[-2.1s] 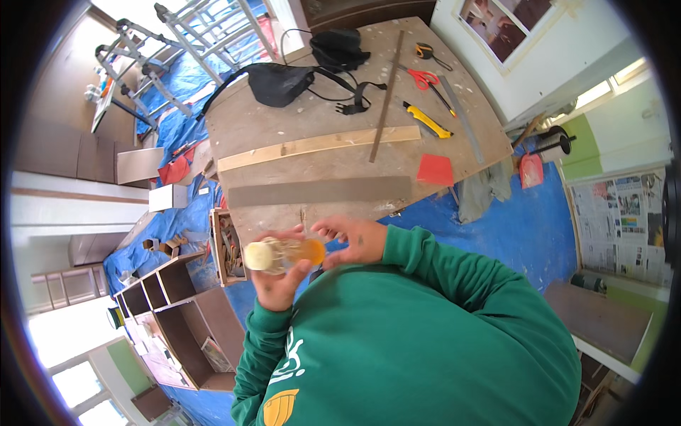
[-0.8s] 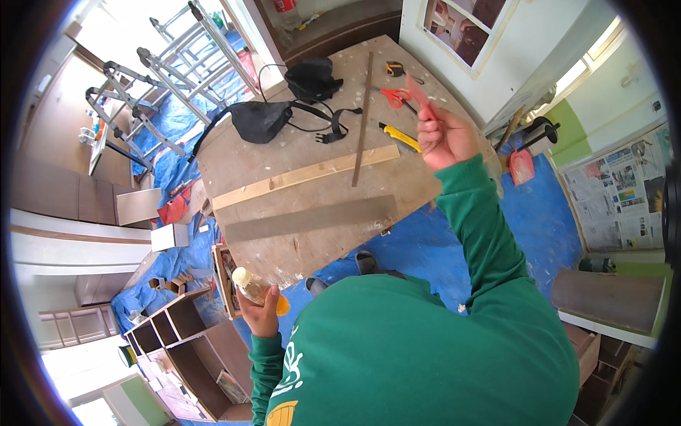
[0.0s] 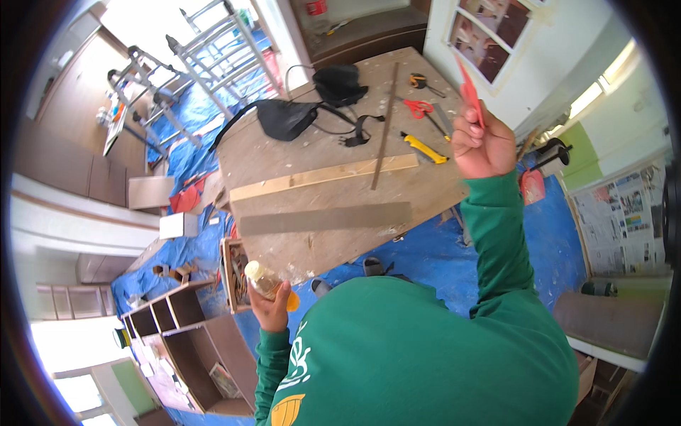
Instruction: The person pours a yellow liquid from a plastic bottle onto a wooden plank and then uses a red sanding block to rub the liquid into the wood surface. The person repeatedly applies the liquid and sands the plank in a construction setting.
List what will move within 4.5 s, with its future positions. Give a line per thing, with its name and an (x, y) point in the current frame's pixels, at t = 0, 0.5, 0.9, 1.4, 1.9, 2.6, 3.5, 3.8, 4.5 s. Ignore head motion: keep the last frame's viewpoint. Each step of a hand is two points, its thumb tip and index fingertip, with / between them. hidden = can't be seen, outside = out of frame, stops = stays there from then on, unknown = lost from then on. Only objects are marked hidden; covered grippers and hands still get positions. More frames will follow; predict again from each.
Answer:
plastic bottle of yellow liquid: (271, 286) (282, 281) (338, 227) (411, 206) (456, 228) (447, 255) (447, 237) (441, 233) (446, 218)
red plastic spreader card: (470, 94) (413, 215) (374, 260) (413, 245) (433, 281) (417, 304) (414, 280) (405, 275) (415, 255)
wide gray-brown wooden plank: (327, 218) (327, 218) (327, 218) (327, 218) (341, 215) (358, 238) (343, 249) stops
left hand: (286, 284)/(261, 269) (302, 281)/(280, 264) (359, 241)/(335, 203) (281, 226)/(277, 206) (274, 232)/(277, 207) (303, 274)/(299, 251) (273, 284)/(273, 277) (242, 274)/(248, 281) (254, 317)/(252, 324)
right hand: (486, 106)/(462, 85) (407, 178)/(391, 182) (370, 205)/(349, 236) (434, 187)/(397, 199) (481, 229)/(450, 220) (469, 257)/(442, 263) (452, 235)/(455, 235) (444, 227)/(451, 227) (445, 210)/(453, 210)

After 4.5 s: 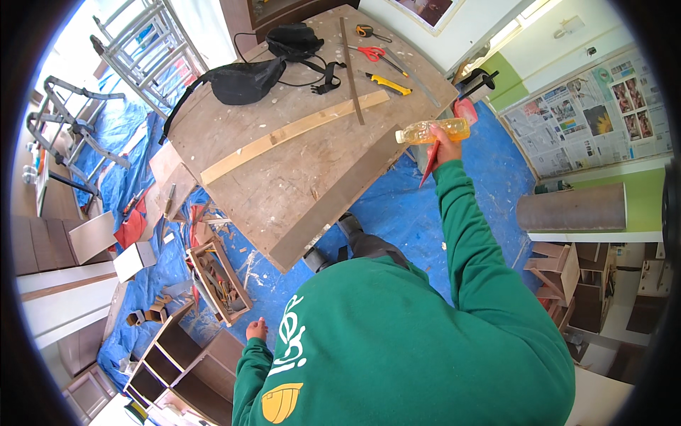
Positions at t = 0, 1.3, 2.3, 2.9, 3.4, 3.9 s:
red plastic spreader card: (430, 163) (435, 160) (420, 157) (422, 155) (415, 159) (410, 158)
right hand: (433, 124)/(436, 125) (444, 119)/(429, 128) (419, 119)/(420, 126) (422, 118)/(423, 123) (416, 120)/(420, 123) (410, 123)/(415, 122)

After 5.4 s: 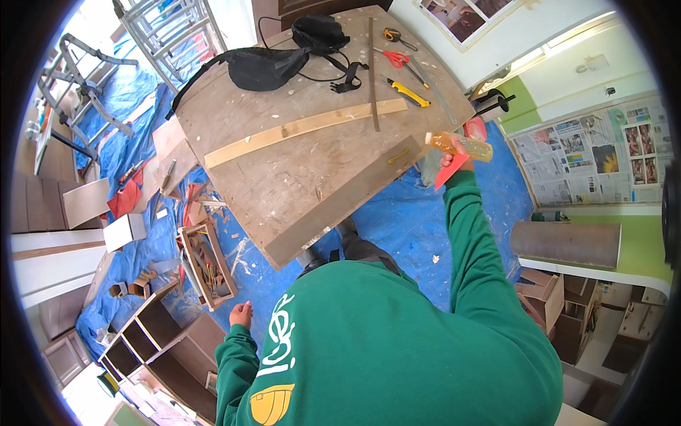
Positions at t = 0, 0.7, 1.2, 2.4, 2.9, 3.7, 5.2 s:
plastic bottle of yellow liquid: (460, 146) (410, 166) (404, 167) (440, 167) (421, 174) (409, 181) (323, 222)
red plastic spreader card: (450, 169) (400, 199) (395, 197) (439, 196) (427, 214) (408, 225) (368, 233)
left hand: (248, 301)/(249, 306) (253, 310)/(255, 315) (254, 312)/(255, 316) (249, 306)/(250, 309) (237, 281)/(235, 283) (316, 246)/(312, 228) (318, 236)/(311, 193)
right hand: (453, 137)/(450, 143) (399, 160)/(402, 158) (394, 160)/(398, 158) (448, 157)/(431, 159) (439, 164)/(409, 164) (398, 184)/(396, 181) (317, 189)/(322, 231)

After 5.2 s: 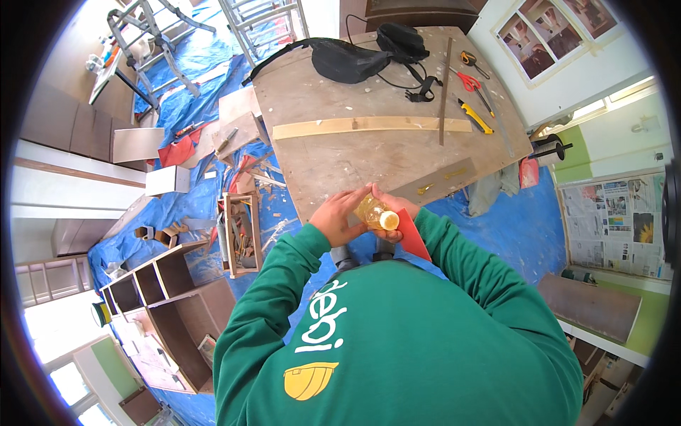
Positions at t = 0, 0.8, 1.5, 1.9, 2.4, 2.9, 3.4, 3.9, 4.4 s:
plastic bottle of yellow liquid: (375, 213) (312, 152) (313, 143) stops
red plastic spreader card: (412, 235) (460, 291) (457, 303) (457, 270) (438, 228) (424, 220) (459, 237) (483, 187) (472, 177)
left hand: (364, 227)/(368, 184) (321, 153)/(306, 155) (327, 146)/(299, 143) (328, 149)/(298, 142) (400, 234)/(398, 219) (403, 226)/(396, 231) (382, 212)/(385, 201) (377, 217)/(384, 196) (379, 218)/(383, 196)
right hand: (375, 182)/(369, 223) (449, 251)/(444, 276) (452, 278)/(448, 298) (462, 242)/(449, 260) (474, 190)/(458, 208) (426, 218)/(419, 209) (462, 235)/(460, 228) (483, 195)/(483, 192) (477, 188)/(476, 181)

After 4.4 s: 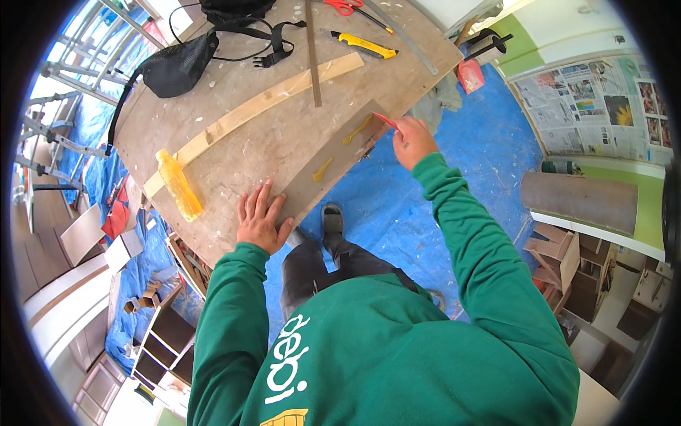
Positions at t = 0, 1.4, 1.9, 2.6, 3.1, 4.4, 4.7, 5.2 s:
red plastic spreader card: (386, 121) (391, 118) (390, 120) (397, 125) (395, 119) (390, 119) (373, 133) (387, 110)
right hand: (397, 133)/(393, 124) (399, 132)/(397, 120) (398, 134)/(396, 122) (407, 139)/(403, 124) (408, 129)/(402, 118) (399, 130)/(397, 127) (382, 143)/(383, 140) (395, 121)/(397, 122)

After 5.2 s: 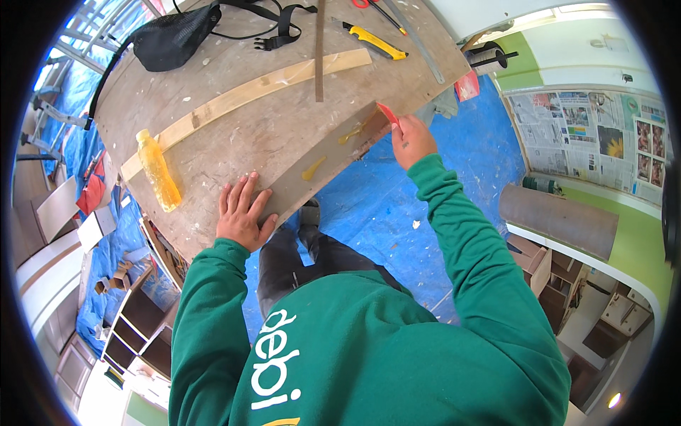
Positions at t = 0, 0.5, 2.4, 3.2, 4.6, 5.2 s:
red plastic spreader card: (387, 113) (384, 119) (380, 115) (371, 122) (365, 156) (376, 129)
right hand: (394, 125)/(396, 126) (389, 137)/(391, 129) (386, 129)/(388, 126) (381, 135)/(380, 129) (385, 171)/(374, 153) (386, 143)/(383, 135)

